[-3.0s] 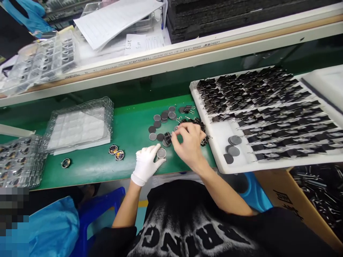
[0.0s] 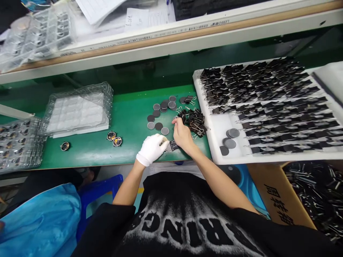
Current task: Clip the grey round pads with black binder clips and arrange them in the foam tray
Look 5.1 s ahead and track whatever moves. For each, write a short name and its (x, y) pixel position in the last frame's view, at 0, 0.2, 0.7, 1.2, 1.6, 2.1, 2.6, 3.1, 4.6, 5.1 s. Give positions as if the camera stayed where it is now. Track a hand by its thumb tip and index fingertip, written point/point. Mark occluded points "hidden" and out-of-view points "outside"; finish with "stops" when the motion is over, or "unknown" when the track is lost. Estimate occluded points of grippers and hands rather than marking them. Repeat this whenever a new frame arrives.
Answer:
black binder clip: (173, 146) (172, 145) (163, 143) (155, 140) (158, 142) (157, 143) (160, 144) (161, 143) hidden hidden
black binder clip: hidden hidden hidden (183, 125) (171, 141) (171, 142) (172, 143) (172, 143) hidden hidden
left hand: (167, 142)/(165, 143) (165, 140)/(163, 141) (168, 147)/(158, 132) (158, 145)/(155, 135) (163, 147)/(160, 136) (162, 148)/(161, 138) (165, 149)/(164, 137) (166, 148)/(165, 137) (217, 116)/(210, 114) (150, 129)/(144, 122)
right hand: (177, 125)/(172, 122) (177, 125)/(172, 122) (189, 123)/(184, 115) (180, 124)/(179, 126) (175, 133)/(174, 133) (166, 127)/(166, 128) (172, 126)/(169, 126) (172, 125)/(168, 126) (232, 142)/(229, 131) (234, 135)/(228, 134)

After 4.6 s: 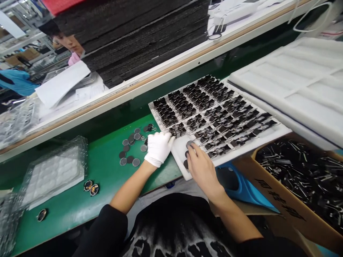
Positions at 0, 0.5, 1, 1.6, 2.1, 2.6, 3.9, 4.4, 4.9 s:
round black and copper part: (94, 190) (94, 190) (99, 193) (141, 171) (141, 169) (141, 171) (141, 174) (142, 177) (145, 178)
grey round pad: hidden (189, 147) (148, 174) (146, 167) (142, 171) (142, 169) (142, 172) (143, 175) (146, 177)
black binder clip: hidden hidden hidden hidden hidden hidden (141, 167) (142, 175) (149, 174)
left hand: (173, 138)/(169, 137) (122, 168)/(116, 163) (104, 189)/(100, 189) (145, 178)/(139, 166) (143, 175)/(140, 167) (145, 174)/(141, 167) (146, 176)/(139, 170) (146, 181)/(140, 171) (150, 181)/(144, 173)
right hand: (191, 156)/(186, 147) (193, 149)/(190, 148) (149, 172)/(149, 167) (149, 171)/(143, 164) (144, 174)/(139, 172) (148, 170)/(141, 172) (144, 165)/(146, 168) (133, 159)/(133, 158) (138, 156)/(139, 152)

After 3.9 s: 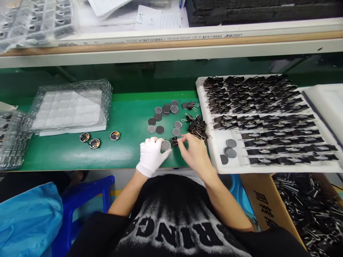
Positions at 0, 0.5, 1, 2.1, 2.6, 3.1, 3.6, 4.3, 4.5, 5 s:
round black and copper part: (166, 146) (166, 149) (168, 151) (169, 149) (166, 150) (163, 151) (164, 149) (156, 147) (158, 148) (164, 149)
grey round pad: (166, 145) (165, 148) (168, 151) (169, 148) (166, 149) (163, 150) (164, 148) (156, 146) (158, 148) (164, 149)
black binder clip: (175, 141) (175, 149) (176, 150) (176, 148) (165, 141) (158, 142) (158, 148) (150, 148) (152, 150) (159, 150)
black binder clip: hidden hidden hidden hidden hidden (204, 137) (173, 148) (167, 150) stops
left hand: (169, 150)/(162, 142) (168, 154)/(164, 143) (173, 157)/(166, 146) (175, 153)/(169, 144) (168, 153)/(170, 138) (160, 159)/(166, 140) (162, 155)/(161, 139) (157, 154)/(154, 143) (158, 155)/(156, 143) (165, 156)/(164, 143)
right hand: (180, 140)/(180, 143) (172, 129)/(168, 128) (171, 128)/(169, 124) (176, 128)/(172, 124) (199, 140)/(201, 137) (199, 134)/(199, 134) (176, 149)/(178, 151) (161, 131)/(163, 124) (166, 131)/(165, 127) (170, 131)/(168, 128)

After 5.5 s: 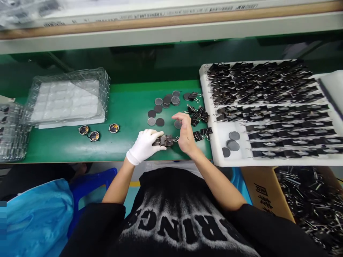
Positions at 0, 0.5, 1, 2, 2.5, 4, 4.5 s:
round black and copper part: (163, 141) (191, 143) hidden hidden hidden hidden hidden
grey round pad: (163, 140) (191, 141) hidden hidden hidden hidden hidden
black binder clip: (158, 141) (185, 144) hidden hidden hidden hidden hidden
black binder clip: (170, 141) (198, 143) hidden hidden hidden hidden hidden
round black and copper part: (114, 128) (114, 128) (114, 128) (114, 128) (118, 129) (166, 141) (165, 138)
grey round pad: hidden hidden hidden hidden (223, 139) (165, 139) (164, 138)
left hand: (165, 146)/(162, 133) (186, 140)/(177, 144) (226, 127)/(216, 122) (168, 116)/(166, 113) (127, 131)/(118, 126) (168, 145)/(162, 133) (168, 142)/(163, 131)
right hand: (182, 126)/(170, 121) (202, 142)/(197, 134) (240, 149)/(241, 141) (231, 136)/(231, 135) (217, 144)/(220, 132) (186, 143)/(179, 142) (192, 136)/(182, 131)

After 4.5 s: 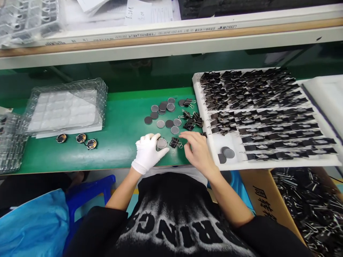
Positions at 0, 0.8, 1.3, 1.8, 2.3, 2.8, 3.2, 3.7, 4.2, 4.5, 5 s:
round black and copper part: (161, 144) (160, 149) (161, 147) (164, 146) (163, 147) (162, 147) (161, 134) (165, 133) (165, 148) (167, 149) (171, 149)
grey round pad: (161, 143) (160, 148) (163, 146) (165, 146) (164, 146) (162, 146) (161, 132) (165, 132) (165, 147) (168, 149) (171, 148)
black binder clip: (175, 143) (171, 145) (169, 146) (169, 146) (163, 146) (157, 143) (162, 139) (164, 138) (159, 149) (162, 150) (167, 150)
black binder clip: hidden (199, 137) (199, 137) (199, 137) (204, 136) (177, 147) (173, 146) (174, 147) (173, 146) (175, 147) (175, 146)
left hand: (165, 148)/(159, 137) (162, 153)/(158, 144) (164, 152)/(160, 143) (168, 151)/(165, 141) (169, 149)/(159, 132) (161, 152)/(159, 136) (165, 145)/(155, 130) (169, 140)/(159, 131) (163, 154)/(163, 142) (167, 155)/(165, 144) (173, 153)/(168, 143)
right hand: (187, 141)/(178, 137) (163, 122)/(166, 115) (167, 125)/(167, 127) (168, 124)/(168, 127) (192, 132)/(198, 131) (184, 145)/(184, 151) (175, 135)/(180, 138) (179, 134)/(183, 143) (167, 126)/(167, 117) (169, 127)/(167, 119) (170, 126)/(169, 118)

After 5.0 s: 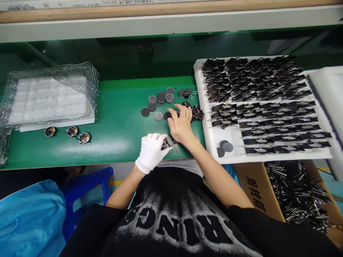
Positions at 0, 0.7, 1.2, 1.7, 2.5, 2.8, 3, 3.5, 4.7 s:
round black and copper part: (169, 143) (191, 146) hidden hidden hidden hidden hidden hidden hidden
grey round pad: (169, 141) (192, 144) hidden hidden hidden hidden hidden hidden hidden
black binder clip: (165, 144) (183, 144) hidden hidden hidden hidden hidden hidden hidden
black binder clip: (174, 139) (198, 145) hidden hidden hidden hidden hidden hidden hidden
round black and copper part: (84, 138) (84, 138) (84, 138) (84, 138) (84, 138) (84, 138) (84, 138) (84, 138) (157, 141)
grey round pad: hidden hidden hidden hidden (235, 143) (212, 143) (185, 138) (171, 135) (171, 135)
grey round pad: hidden hidden (225, 151) (225, 151) (225, 151) (224, 150) (224, 149) (231, 152) (162, 141)
left hand: (171, 147)/(166, 137) (193, 147)/(186, 147) (218, 133)/(214, 127) (224, 131)/(217, 125) (218, 133)/(208, 133) (205, 137)/(207, 133) (184, 133)/(184, 133) (155, 133)/(153, 125) (163, 143)/(155, 127)
right hand: (169, 119)/(168, 110) (199, 149)/(196, 140) (235, 149)/(233, 144) (220, 148)/(220, 140) (232, 145)/(227, 139) (209, 146)/(206, 137) (218, 148)/(214, 141) (225, 151)/(223, 149) (167, 142)/(161, 142)

